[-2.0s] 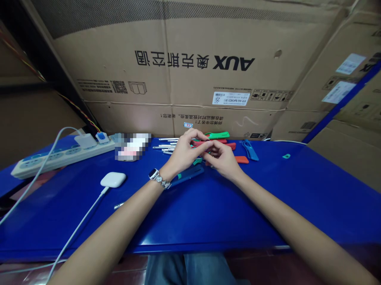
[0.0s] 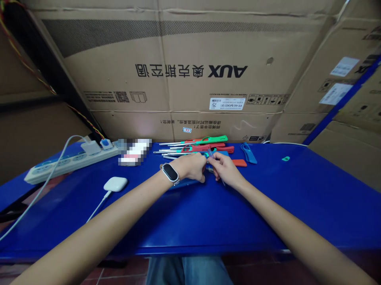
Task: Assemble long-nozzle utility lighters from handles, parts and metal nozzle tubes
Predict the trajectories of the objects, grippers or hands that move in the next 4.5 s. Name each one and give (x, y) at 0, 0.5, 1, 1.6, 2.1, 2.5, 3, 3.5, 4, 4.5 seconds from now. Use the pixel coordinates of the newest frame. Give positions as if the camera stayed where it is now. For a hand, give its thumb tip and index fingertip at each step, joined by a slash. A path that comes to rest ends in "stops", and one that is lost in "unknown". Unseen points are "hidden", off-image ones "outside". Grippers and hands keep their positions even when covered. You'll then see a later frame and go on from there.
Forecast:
blue long-nozzle lighter: (183, 183) (193, 193) (185, 192) (194, 189) (198, 192) (199, 195) (198, 195) (197, 197) (207, 184) (204, 184)
green nozzle collar: hidden (188, 204) (180, 201) (201, 201) (214, 205) (211, 209) (211, 208) (208, 211) (217, 194) (215, 195)
left hand: (202, 180)/(201, 175) (207, 158)/(203, 158) (204, 163)/(200, 165) (210, 160)/(201, 170) (198, 155)/(197, 160) (198, 155)/(195, 161) (193, 151)/(192, 160) (198, 156)/(197, 162) (184, 165)/(182, 168) (186, 165)/(187, 168)
right hand: (205, 158)/(212, 163) (208, 152)/(208, 158) (202, 150)/(203, 159) (204, 153)/(206, 161) (199, 155)/(201, 166) (198, 157)/(199, 165) (197, 157)/(200, 167) (196, 159)/(198, 166) (212, 148)/(211, 159) (211, 149)/(211, 160)

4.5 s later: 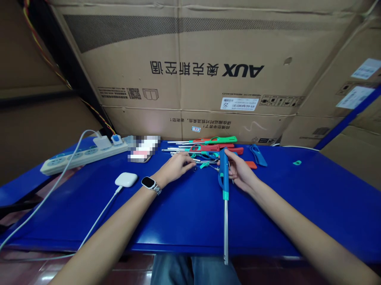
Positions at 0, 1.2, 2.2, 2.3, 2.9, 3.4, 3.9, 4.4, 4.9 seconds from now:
blue long-nozzle lighter: (226, 184) (206, 165) (186, 169) (189, 169) (211, 164) (221, 183) (213, 182) (218, 184) (221, 187)
small purple-handled screwdriver: hidden (212, 163) (206, 176) (207, 173) hidden hidden hidden hidden hidden
green nozzle collar: (226, 196) (198, 153) (186, 154) (187, 153) (203, 157) hidden hidden hidden hidden
left hand: (196, 164)/(196, 167) (198, 147)/(199, 149) (190, 143)/(192, 148) (192, 144)/(194, 148) (198, 144)/(200, 150) (202, 146)/(206, 152) (200, 144)/(203, 151) (202, 146)/(205, 155) (204, 148)/(208, 156)
right hand: (223, 149)/(222, 160) (212, 166)/(215, 168) (210, 178)/(210, 174) (212, 174)/(212, 169) (198, 161)/(199, 169) (204, 160)/(204, 170) (201, 163)/(200, 173) (202, 161)/(204, 171) (203, 163)/(205, 173)

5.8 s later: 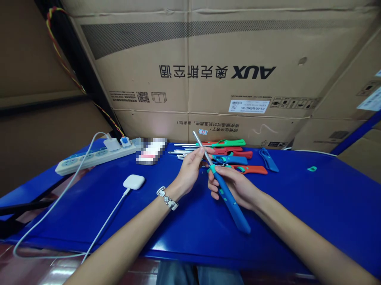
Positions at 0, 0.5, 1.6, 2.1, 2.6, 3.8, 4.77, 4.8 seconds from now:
blue long-nozzle lighter: (221, 183) (224, 187) (215, 170) (216, 181) (215, 183) (220, 175) (220, 199) (221, 200)
green nozzle collar: (213, 168) (214, 169) (208, 160) hidden hidden (211, 160) (209, 175) (209, 174)
left hand: (205, 147)/(213, 152) (207, 148)/(213, 155) (199, 142)/(205, 148) (220, 147)/(218, 162) (222, 149)/(222, 165) (213, 150)/(217, 157) (194, 133)/(199, 151) (193, 132)/(198, 152)
right hand: (213, 166)/(212, 179) (212, 165)/(214, 180) (207, 171)/(210, 176) (210, 165)/(207, 171) (212, 164)/(206, 172) (222, 159)/(211, 172) (202, 176)/(206, 190) (202, 176)/(207, 190)

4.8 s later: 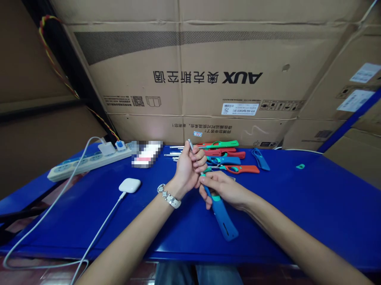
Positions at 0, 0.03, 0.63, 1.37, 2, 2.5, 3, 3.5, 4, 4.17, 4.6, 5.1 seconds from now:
blue long-nozzle lighter: (214, 199) (215, 199) (200, 179) (203, 171) (202, 173) (194, 176) (212, 190) (208, 198) (202, 181) (208, 171) (223, 178) (214, 181)
green nozzle collar: (203, 176) (203, 175) (193, 168) hidden hidden (186, 161) (202, 173) (197, 172) (193, 171) (201, 165) (201, 163) (201, 161)
left hand: (188, 136)/(193, 153) (187, 135)/(193, 154) (180, 135)/(188, 145) (203, 142)/(206, 157) (199, 140)/(200, 159) (183, 133)/(187, 145) (181, 141)/(183, 148) (179, 150)/(176, 157) (173, 144)/(171, 152) (175, 141)/(176, 141) (214, 168)/(216, 172) (205, 175)/(205, 176)
right hand: (196, 177)/(201, 190) (196, 177)/(202, 190) (194, 180)/(201, 182) (200, 171)/(197, 169) (202, 172)/(198, 178) (196, 173)/(193, 184) (199, 173)/(204, 184) (191, 178)/(195, 187) (197, 186)/(202, 192) (208, 183)/(212, 188) (219, 180)/(223, 195) (211, 188)/(218, 194)

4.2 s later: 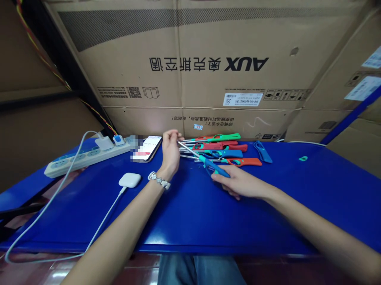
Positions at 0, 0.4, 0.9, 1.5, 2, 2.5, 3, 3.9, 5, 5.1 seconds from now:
blue long-nozzle lighter: (210, 165) (225, 171) (216, 174) (209, 166) (209, 168) (207, 180) (221, 193) (222, 203) (224, 200) (226, 199)
green nozzle collar: (202, 158) (202, 157) (202, 155) (202, 153) (199, 145) (189, 146) (197, 143) (191, 146) (190, 136) (186, 133)
left hand: (174, 135)/(176, 135) (216, 162)/(218, 166) (207, 169)/(206, 170) (201, 145)/(200, 156) (203, 141)/(205, 146) (188, 131)/(192, 137) (197, 137)/(199, 143) (192, 141)/(188, 153) (190, 131)/(195, 138) (186, 128)/(192, 134)
right hand: (209, 177)/(214, 181) (221, 174)/(225, 188) (212, 182)/(220, 188) (208, 168)/(207, 174) (204, 163)/(205, 172) (202, 181)/(204, 188) (203, 164)/(208, 173) (201, 172)/(204, 180) (204, 170)/(207, 180) (206, 170)/(209, 179)

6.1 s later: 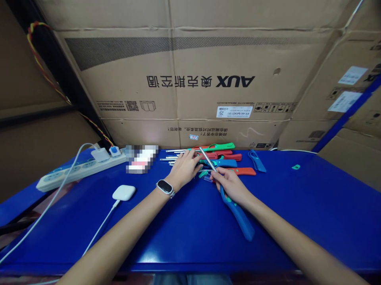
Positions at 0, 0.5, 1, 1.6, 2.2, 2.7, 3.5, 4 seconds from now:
blue long-nozzle lighter: (227, 198) (217, 183) (209, 177) (208, 178) (209, 178) (208, 178) (212, 170) (206, 170)
blue lighter handle half-shell: hidden hidden hidden hidden hidden hidden (219, 177) (213, 151)
left hand: (203, 165)/(204, 163) (219, 186)/(213, 184) (209, 172)/(212, 172) (213, 180)/(210, 176) (211, 174)/(208, 169) (209, 172)/(206, 169) (212, 163)/(209, 162) (202, 160)/(199, 163)
right hand: (211, 171)/(211, 179) (211, 175)/(211, 157) (207, 180)/(205, 167) (207, 182)/(202, 168) (208, 178)/(203, 165) (205, 179)/(202, 167) (208, 165)/(207, 159) (214, 152)/(206, 152)

